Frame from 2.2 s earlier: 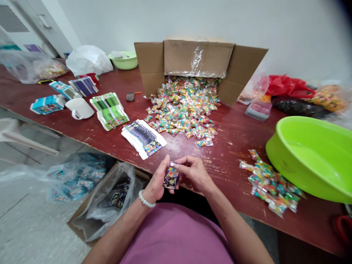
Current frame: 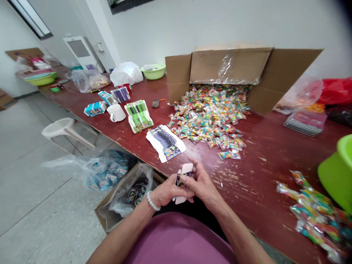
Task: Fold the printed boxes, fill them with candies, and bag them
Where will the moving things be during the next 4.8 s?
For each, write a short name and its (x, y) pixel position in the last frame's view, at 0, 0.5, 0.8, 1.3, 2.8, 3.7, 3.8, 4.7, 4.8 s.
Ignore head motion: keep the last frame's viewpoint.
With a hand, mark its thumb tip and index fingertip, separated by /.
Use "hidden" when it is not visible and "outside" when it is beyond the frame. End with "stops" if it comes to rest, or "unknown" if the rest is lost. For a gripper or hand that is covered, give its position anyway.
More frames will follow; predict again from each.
purple printed candy box: (183, 181) (187, 179) (184, 182) (186, 188) (199, 180) (194, 186) (195, 185) (194, 172) (193, 173)
left hand: (194, 196)/(194, 190) (198, 193)/(198, 184) (190, 199)/(193, 193) (198, 201)/(194, 199) (201, 180)/(196, 163) (194, 165)/(205, 172) (196, 165)/(206, 176) (200, 167)/(197, 161) (200, 169)/(194, 161)
right hand: (181, 177)/(186, 160) (181, 180)/(189, 158) (189, 183)/(187, 176) (193, 188)/(192, 187) (205, 171)/(204, 166) (202, 174)/(200, 177) (201, 173)/(199, 174) (225, 153)/(223, 149) (226, 155)/(226, 149)

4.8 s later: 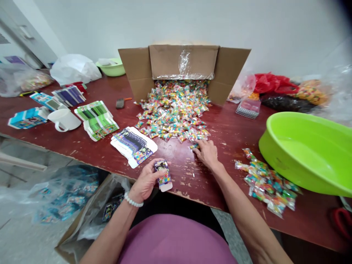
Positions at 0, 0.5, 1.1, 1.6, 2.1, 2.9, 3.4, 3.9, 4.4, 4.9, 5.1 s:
purple printed candy box: (163, 175) (162, 170) (171, 185) (169, 186) (167, 187) (163, 188) (157, 188) (104, 197) hidden hidden hidden
colorful wrapped candy: (194, 147) (179, 167) (178, 172) hidden hidden hidden hidden hidden hidden hidden hidden
left hand: (169, 169)/(164, 162) (160, 165)/(153, 161) (177, 189)/(178, 178) (173, 171)/(177, 173) (171, 169)/(176, 170) (165, 169)/(174, 172) (155, 169)/(162, 169) (114, 189)/(113, 181) (138, 164)/(134, 159) (133, 160)/(129, 151) (144, 159)/(147, 155)
right hand: (195, 148)/(194, 143) (178, 171)/(178, 167) (179, 167)/(180, 167) (175, 177)/(174, 170) (171, 176)/(171, 175) (166, 175)/(170, 178) (159, 197)/(155, 173) (147, 164)/(150, 151) (149, 155)/(156, 147) (155, 148)/(157, 148) (155, 149)/(156, 148)

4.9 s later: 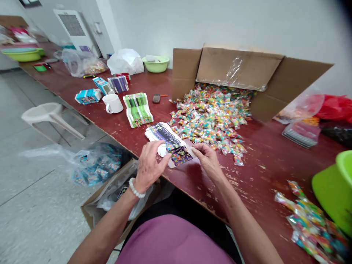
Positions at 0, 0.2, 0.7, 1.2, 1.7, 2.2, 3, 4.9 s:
purple printed candy box: (181, 155) (183, 160) (188, 161) (193, 179) (196, 183) (197, 177) (189, 185) (194, 184)
left hand: (170, 155)/(167, 145) (179, 157)/(181, 153) (182, 153)/(180, 160) (198, 182)/(205, 184) (206, 187)/(202, 187) (198, 177)/(188, 160) (192, 177)/(187, 166) (201, 182)/(197, 175)
right hand: (192, 149)/(192, 150) (194, 150)/(194, 150) (203, 151)/(203, 152) (203, 159)/(202, 160) (206, 167)/(206, 155) (205, 165)/(203, 161) (197, 173)/(195, 173) (237, 156)/(241, 156)

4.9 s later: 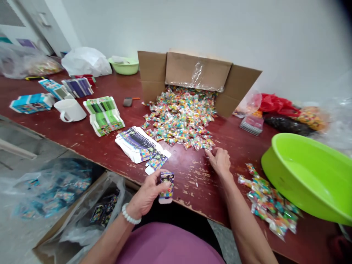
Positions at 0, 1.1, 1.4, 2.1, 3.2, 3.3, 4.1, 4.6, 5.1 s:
purple printed candy box: (166, 186) (175, 196) (172, 187) (167, 192) (165, 195) (164, 195) (107, 193) hidden hidden
purple printed candy box: (158, 161) (158, 161) (158, 161) (158, 161) (158, 161) (158, 161) (157, 165) (156, 195) (157, 189)
colorful wrapped candy: (212, 151) (176, 180) hidden hidden hidden hidden hidden hidden hidden
left hand: (173, 182)/(171, 176) (179, 203)/(182, 187) (175, 198)/(178, 187) (170, 175)/(177, 181) (169, 175)/(175, 182) (168, 176)/(172, 178) (112, 191)/(111, 183) (157, 190)/(174, 190) (166, 193)/(169, 194)
right hand: (207, 151)/(210, 150) (184, 177)/(179, 179) (181, 188)/(176, 185) (176, 180)/(177, 170) (170, 186)/(168, 185) (163, 199)/(165, 184) (161, 160)/(169, 154) (165, 170)/(168, 168) (160, 185)/(159, 174)

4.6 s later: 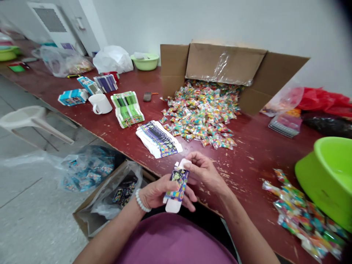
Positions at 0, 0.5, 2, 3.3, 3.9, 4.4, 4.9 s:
purple printed candy box: (177, 186) (179, 181) (178, 186) (177, 171) (192, 190) (184, 187) (186, 191)
colorful wrapped candy: hidden hidden hidden (227, 144) (195, 176) hidden hidden
left hand: (178, 182)/(193, 184) (186, 185)/(187, 187) (176, 167)/(185, 181) (181, 170)/(175, 159) (194, 194)/(191, 179) (185, 169)/(193, 175) (183, 166)/(192, 179)
right hand: (185, 163)/(187, 162) (180, 178)/(178, 167) (185, 171)/(184, 175) (225, 143)/(222, 145) (197, 168)/(197, 170) (196, 174)/(192, 167) (193, 179)/(188, 180)

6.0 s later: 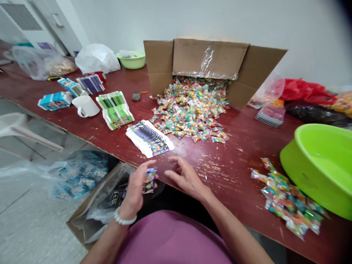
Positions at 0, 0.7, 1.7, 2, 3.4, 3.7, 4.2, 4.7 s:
purple printed candy box: (159, 148) (156, 155) (168, 164) (177, 175) (178, 184) (183, 180) (180, 187) (178, 185)
left hand: (148, 167)/(154, 163) (141, 163)/(137, 151) (173, 177)/(169, 160) (171, 187)/(177, 175) (189, 184)/(187, 184) (183, 178)/(172, 161) (180, 174)/(177, 167) (175, 162)/(186, 180)
right hand: (168, 171)/(169, 160) (172, 147)/(173, 148) (186, 168)/(181, 163) (185, 169)/(182, 163) (185, 173)/(181, 174) (188, 168)/(190, 160) (185, 172)/(184, 167) (181, 170)/(180, 170)

